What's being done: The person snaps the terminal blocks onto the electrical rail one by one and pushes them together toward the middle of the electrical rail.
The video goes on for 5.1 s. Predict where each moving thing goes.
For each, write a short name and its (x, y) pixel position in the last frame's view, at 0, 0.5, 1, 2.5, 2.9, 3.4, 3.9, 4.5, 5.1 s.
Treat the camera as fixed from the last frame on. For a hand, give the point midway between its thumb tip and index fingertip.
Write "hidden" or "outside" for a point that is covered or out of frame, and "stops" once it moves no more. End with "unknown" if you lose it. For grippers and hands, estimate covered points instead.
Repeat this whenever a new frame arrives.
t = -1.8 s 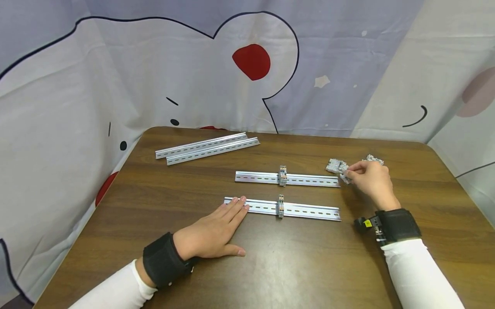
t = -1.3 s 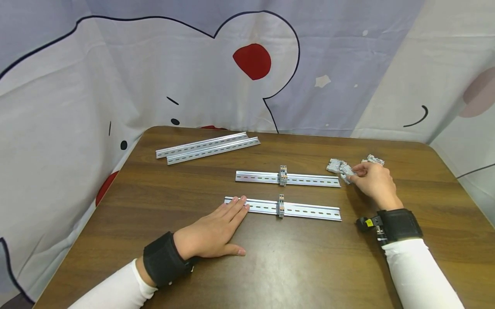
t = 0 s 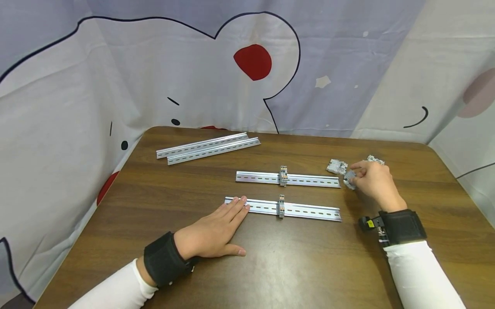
gray terminal block: (350, 179) (350, 184) (350, 192) (340, 214) (337, 214) (337, 214) (335, 215) (336, 212) (329, 211)
right hand: (346, 173) (346, 179) (344, 187) (334, 205) (332, 204) (332, 202) (329, 205) (334, 207) (326, 207)

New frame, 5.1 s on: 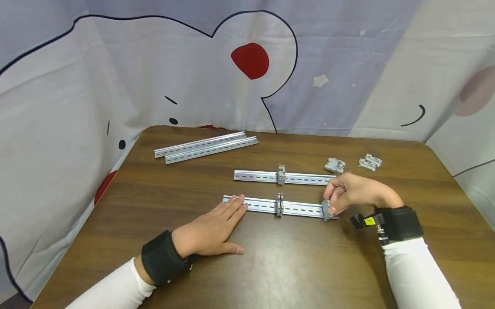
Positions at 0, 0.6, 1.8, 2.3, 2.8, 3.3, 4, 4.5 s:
gray terminal block: (326, 209) (310, 208) (283, 205) (281, 205) (281, 203) (278, 199) (274, 187) (275, 186)
slotted metal rail: (280, 208) (280, 208) (280, 208) (280, 208) (279, 207) (278, 202) (274, 190) (273, 188)
right hand: (324, 205) (306, 203) (281, 201) (281, 201) (319, 205) (319, 202) (314, 188) (312, 186)

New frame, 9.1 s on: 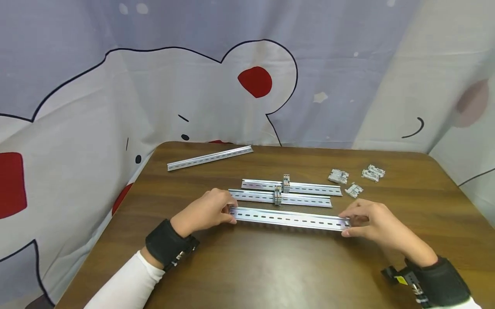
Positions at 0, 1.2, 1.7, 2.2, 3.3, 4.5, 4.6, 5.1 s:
gray terminal block: (354, 190) (354, 189) (356, 193) (358, 197) (343, 214) (338, 215) stops

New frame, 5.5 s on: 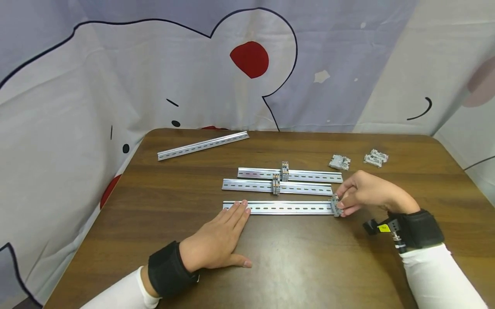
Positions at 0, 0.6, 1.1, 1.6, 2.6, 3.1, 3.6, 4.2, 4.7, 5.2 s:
gray terminal block: (336, 205) (319, 206) (300, 206) (285, 205) (279, 206) stops
gray terminal block: (374, 160) (374, 160) (374, 160) (374, 160) (374, 160) (373, 160) (372, 160) (373, 171) (372, 176) (371, 179)
right hand: (334, 201) (316, 202) (295, 202) (281, 201) (299, 181) (346, 160) (367, 168) (369, 170) (369, 173) (366, 175)

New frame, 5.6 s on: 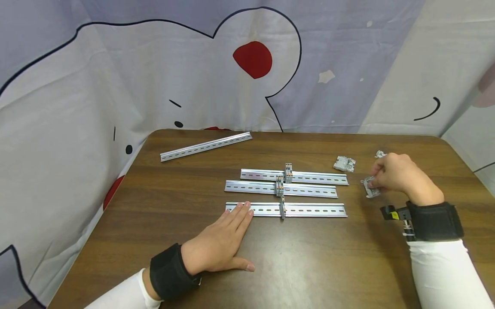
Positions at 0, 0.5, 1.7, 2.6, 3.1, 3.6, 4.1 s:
gray terminal block: (370, 187) (356, 199) (343, 209) (342, 207) (340, 208) (329, 208) (307, 208)
right hand: (364, 182) (350, 194) (338, 200) (335, 203) (335, 204) (324, 203) (304, 204)

